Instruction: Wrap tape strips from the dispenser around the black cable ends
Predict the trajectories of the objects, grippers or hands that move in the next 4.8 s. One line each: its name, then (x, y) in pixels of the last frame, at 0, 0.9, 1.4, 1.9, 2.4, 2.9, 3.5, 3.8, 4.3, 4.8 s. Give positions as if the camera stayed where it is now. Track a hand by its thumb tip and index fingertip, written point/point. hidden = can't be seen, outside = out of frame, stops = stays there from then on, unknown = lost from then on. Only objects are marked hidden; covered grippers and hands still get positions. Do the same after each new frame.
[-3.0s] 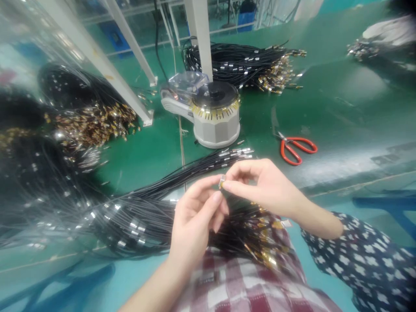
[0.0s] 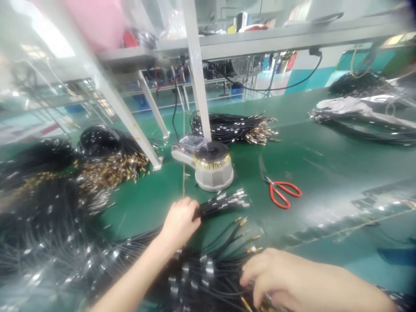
bunch of black cables with silver connectors: (202, 210) (180, 199) (169, 195) (172, 196) (118, 194) (115, 215) (92, 218) (90, 225) (97, 236) (125, 204)
left hand: (193, 216)/(198, 213) (186, 206)/(177, 208) (179, 201)/(171, 205) (177, 204)/(174, 207) (121, 216)/(128, 207) outside/(1, 196) outside outside/(9, 244) outside/(42, 218) (130, 233)/(132, 215)
right hand: (273, 301)/outside (227, 238)/(216, 233) (220, 211)/(216, 213) (210, 215)/(205, 202) (108, 223)/(121, 199) (96, 238)/(122, 240) (102, 235)/(126, 237) (103, 238)/(127, 239) (96, 247)/(122, 247) (109, 229)/(128, 239)

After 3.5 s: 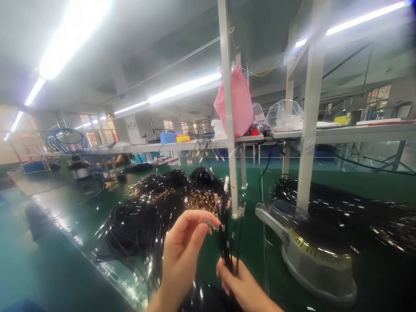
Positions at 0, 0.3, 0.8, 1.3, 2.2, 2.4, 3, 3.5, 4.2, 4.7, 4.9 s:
bunch of black cables with silver connectors: (226, 243) (224, 248) (228, 261) (234, 242) (231, 255) (231, 256) (234, 257) (225, 248) (235, 249) (236, 227) (203, 207)
left hand: (205, 220)/(212, 220) (217, 236)/(222, 241) (226, 228)/(232, 233) (239, 276)/(242, 258) (225, 235)/(223, 225) (224, 237)/(223, 231) (215, 228)/(217, 226) (253, 267)/(238, 218) (254, 236)/(247, 256) (250, 226)/(249, 243) (218, 200)/(210, 223)
right hand: (219, 260)/(220, 275) (216, 264)/(219, 277) (210, 268)/(219, 284) (222, 258)/(223, 279) (217, 265)/(217, 283) (216, 267)/(217, 286) (223, 261)/(216, 282) unknown

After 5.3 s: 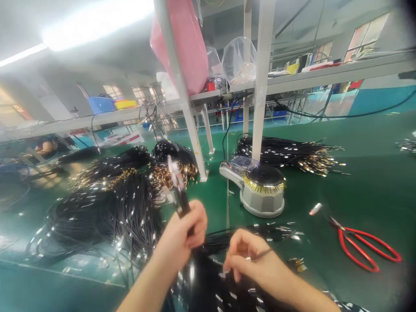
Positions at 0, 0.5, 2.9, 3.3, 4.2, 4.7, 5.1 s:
bunch of black cables with silver connectors: (183, 206) (213, 237) (214, 245) (221, 247) (223, 249) (217, 248) (215, 243)
yellow tape strip: hidden hidden (289, 176) (248, 238) (242, 247) (240, 246) (238, 246)
left hand: (207, 202)/(201, 220) (239, 235)/(237, 237) (241, 249)/(235, 266) (244, 249)/(235, 243) (246, 254)/(239, 247) (239, 249)/(239, 247) (240, 252)/(236, 257)
right hand: (224, 271)/(227, 260) (209, 301)/outside (283, 183)/(289, 181) (249, 242)/(256, 252) (243, 247)/(251, 256) (243, 247)/(250, 257) (243, 246)/(247, 257)

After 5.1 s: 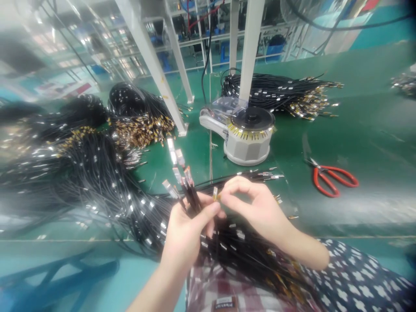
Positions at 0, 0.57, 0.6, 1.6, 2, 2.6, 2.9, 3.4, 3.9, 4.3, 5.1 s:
bunch of black cables with silver connectors: (192, 198) (198, 198) (196, 197) (203, 196) (177, 195) (196, 194) stops
yellow tape strip: (217, 198) (219, 195) (219, 194) (217, 181) (223, 176) (225, 182) (226, 186) (228, 191) (220, 194) stops
left hand: (219, 202)/(215, 207) (224, 201)/(217, 202) (224, 200)/(217, 204) (230, 206)/(228, 209) (209, 189)/(214, 192) (222, 198)/(219, 200) (220, 195)/(217, 196) (219, 196)/(214, 193) (220, 198)/(216, 190) stops
right hand: (222, 197)/(226, 206) (221, 192)/(225, 200) (221, 192)/(225, 200) (217, 193)/(225, 192) (224, 190)/(232, 196) (213, 211)/(216, 217) (218, 212)/(219, 210) (227, 195)/(237, 189) (219, 194)/(233, 190) stops

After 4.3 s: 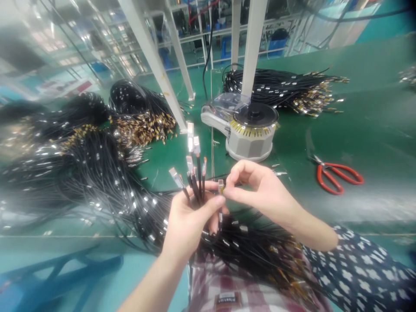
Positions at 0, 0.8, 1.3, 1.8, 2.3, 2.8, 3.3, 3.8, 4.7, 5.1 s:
bunch of black cables with silver connectors: (198, 190) (198, 192) (193, 193) (189, 187) (195, 192) (200, 191) (206, 191) (203, 189) (199, 191) (199, 192)
yellow tape strip: hidden hidden hidden hidden hidden hidden hidden hidden (272, 125) (281, 121)
left hand: (223, 196)/(219, 189) (224, 196)/(220, 190) (221, 193)/(215, 192) (219, 193)/(215, 200) (222, 196)/(216, 200) (225, 202)/(225, 205) (227, 193)/(231, 204) (228, 194)/(222, 194) (229, 194)/(224, 189) (227, 194)/(223, 188)
right hand: (224, 191)/(236, 188) (224, 190)/(235, 188) (224, 189)/(235, 186) (219, 188)/(236, 178) (219, 188)/(241, 180) (225, 184)/(228, 177) (224, 180)/(231, 189) (226, 191)/(224, 198) (277, 121)/(277, 127) (271, 123)/(280, 124)

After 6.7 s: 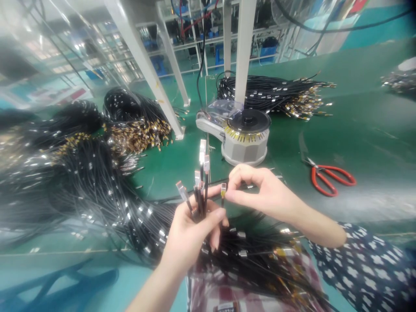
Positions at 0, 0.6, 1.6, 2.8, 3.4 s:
bunch of black cables with silver connectors: (201, 204) (202, 205) (193, 194) (195, 197) (202, 200)
yellow tape strip: (224, 193) (225, 193) (217, 196) (216, 196) (220, 202)
left hand: (226, 207)/(222, 188) (226, 210)/(223, 189) (215, 195)/(216, 194) (220, 201)/(219, 206) (227, 209)/(226, 216)
right hand: (227, 195)/(234, 198) (227, 194)/(235, 197) (227, 185)/(223, 195) (216, 194)/(222, 205) (221, 201)/(223, 208)

